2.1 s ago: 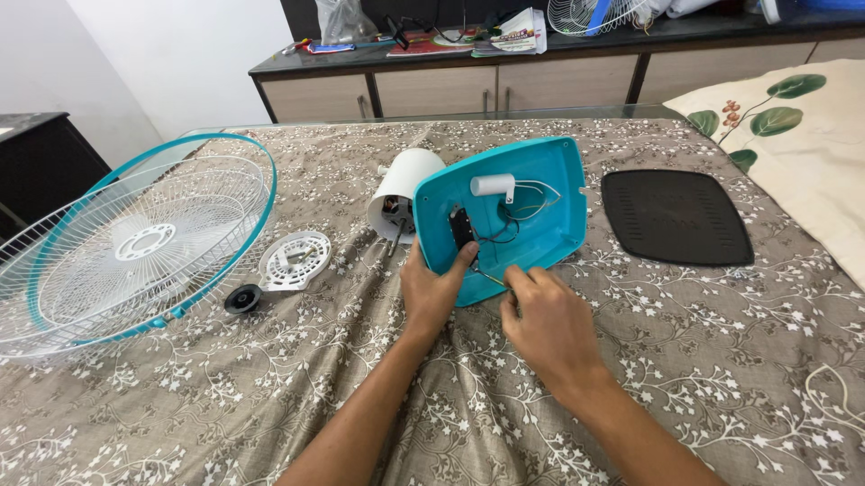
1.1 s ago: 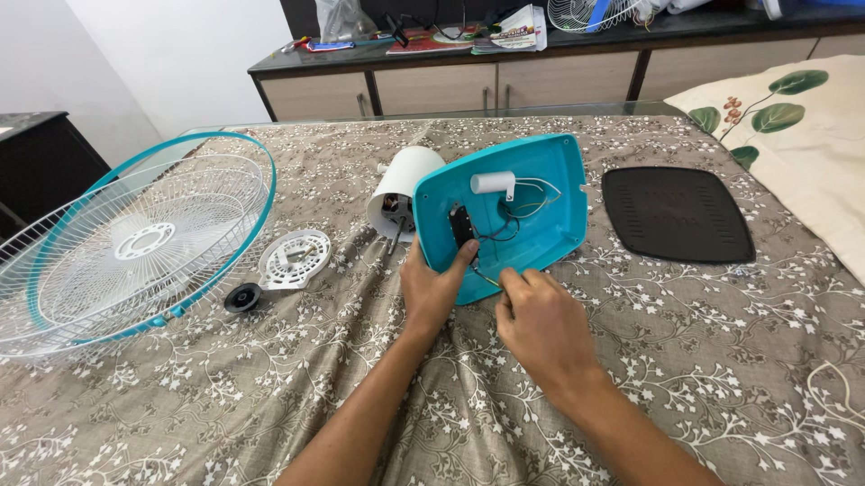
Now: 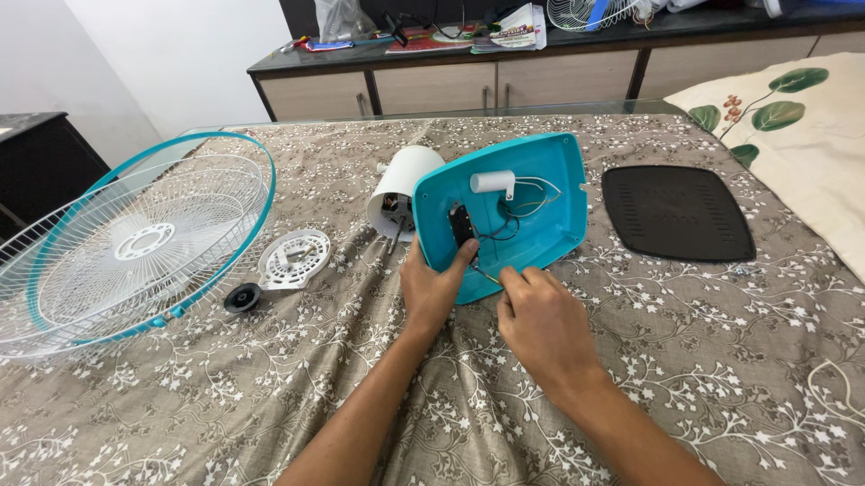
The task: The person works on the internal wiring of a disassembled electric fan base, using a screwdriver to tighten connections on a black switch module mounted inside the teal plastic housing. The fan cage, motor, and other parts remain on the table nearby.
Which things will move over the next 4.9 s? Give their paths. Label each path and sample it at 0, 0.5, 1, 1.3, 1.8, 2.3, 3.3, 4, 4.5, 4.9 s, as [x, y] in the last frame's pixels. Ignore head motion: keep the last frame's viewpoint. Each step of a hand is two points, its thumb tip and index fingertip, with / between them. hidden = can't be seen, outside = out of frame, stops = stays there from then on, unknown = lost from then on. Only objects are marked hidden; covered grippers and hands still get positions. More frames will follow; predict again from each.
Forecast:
right hand: [504, 295]/[506, 279] [498, 294]/[506, 290] [493, 291]/[504, 296] [492, 289]/[505, 296] [491, 290]/[505, 297] [493, 298]/[504, 295] [491, 290]/[504, 300] [493, 294]/[505, 291] [490, 289]/[505, 298] [490, 285]/[506, 299]

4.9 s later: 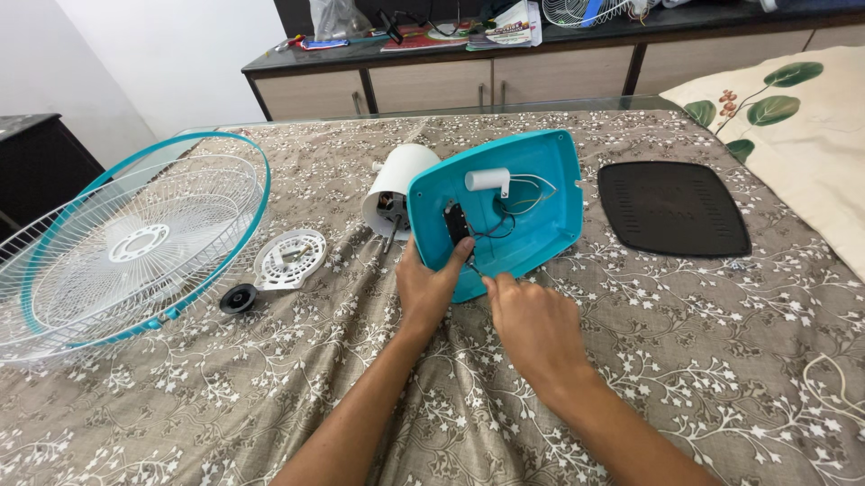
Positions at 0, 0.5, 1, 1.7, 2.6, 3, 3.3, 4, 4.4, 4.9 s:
right hand: [485, 283]/[502, 297] [486, 293]/[498, 292] [483, 286]/[499, 294] [488, 293]/[502, 290] [484, 289]/[504, 276] [490, 294]/[502, 295] [485, 290]/[500, 297] [490, 291]/[508, 281] [489, 285]/[510, 290] [487, 285]/[505, 302]

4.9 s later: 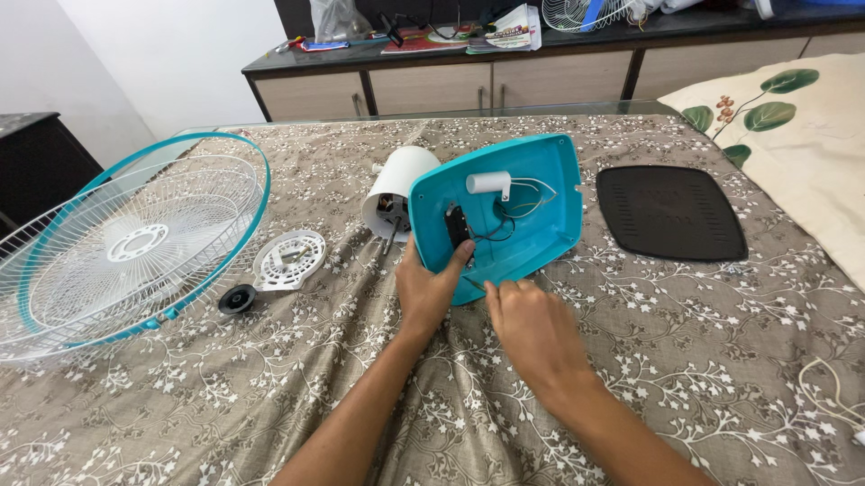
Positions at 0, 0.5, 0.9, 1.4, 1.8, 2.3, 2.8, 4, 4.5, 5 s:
green-handled screwdriver: [481, 286] [499, 287] [496, 286] [488, 280] [486, 283] [497, 280] [498, 284] [501, 289] [492, 289] [487, 290]
right hand: [487, 287]/[505, 304] [494, 296]/[507, 290] [492, 295]/[501, 282] [492, 294]/[495, 280] [480, 293]/[501, 292] [491, 277]/[515, 291] [493, 293]/[506, 285] [489, 290]/[510, 290] [485, 295]/[506, 301] [481, 296]/[501, 301]

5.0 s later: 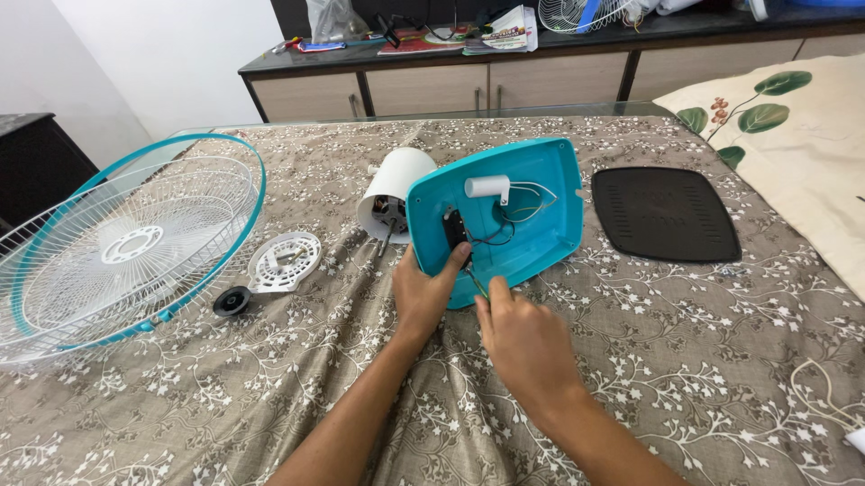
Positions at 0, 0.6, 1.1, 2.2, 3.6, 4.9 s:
green-handled screwdriver: [482, 292] [478, 285] [472, 275] [479, 278] [545, 281] [761, 263]
right hand: [476, 298]/[496, 303] [480, 298]/[496, 302] [496, 308]/[493, 294] [480, 286]/[500, 302] [540, 292]/[550, 287] [752, 285]/[749, 268]

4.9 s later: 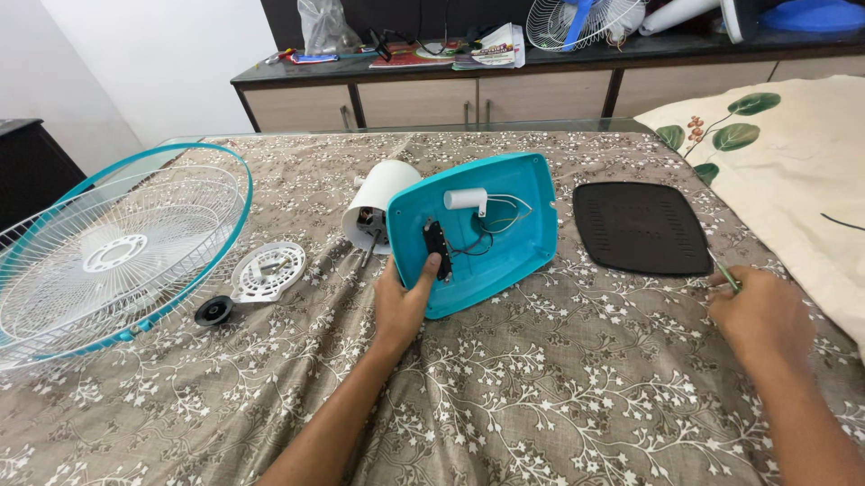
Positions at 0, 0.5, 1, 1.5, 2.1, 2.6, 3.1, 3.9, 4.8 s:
green-handled screwdriver: [730, 277] [689, 293] [674, 297] [607, 275] [479, 214] [460, 229] [473, 222] stops
left hand: [437, 256]/[424, 258] [435, 257]/[424, 257] [438, 255]/[417, 250] [437, 255]/[390, 220] [440, 260]/[420, 237] [435, 257]/[405, 231] [432, 258]/[402, 233] [435, 258]/[407, 239] [437, 257]/[407, 238]
right hand: [722, 298]/[719, 281] [667, 325]/[664, 314] [650, 325]/[651, 316] [575, 286]/[573, 272] [444, 220]/[440, 209] [436, 239]/[431, 229] [443, 244]/[449, 225] [439, 240]/[450, 223] [434, 237]/[449, 219]

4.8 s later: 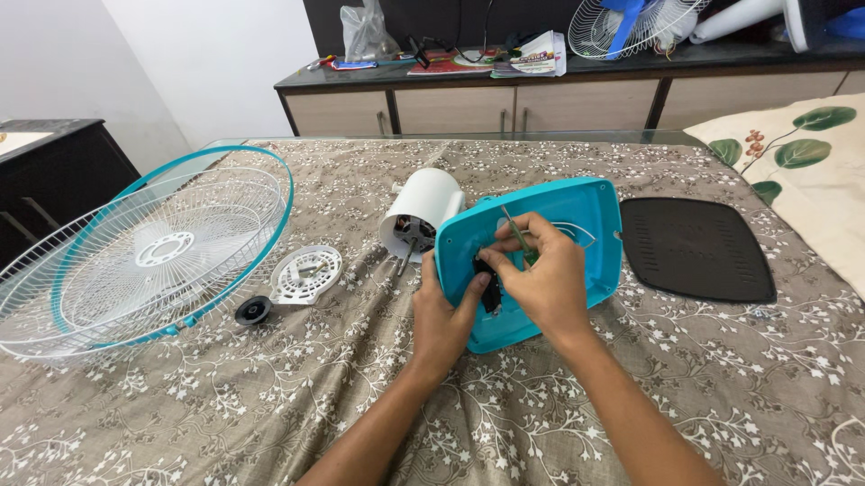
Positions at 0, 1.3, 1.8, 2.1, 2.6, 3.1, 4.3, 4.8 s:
green-handled screwdriver: [520, 238] [511, 260] [514, 264] [515, 261] [513, 258] [505, 257] [494, 253] [495, 254]
right hand: [484, 253]/[500, 236] [507, 263]/[519, 250] [513, 269]/[520, 255] [513, 264]/[520, 252] [510, 260]/[516, 250] [503, 258]/[513, 256] [500, 260]/[508, 257] [497, 259]/[506, 269]

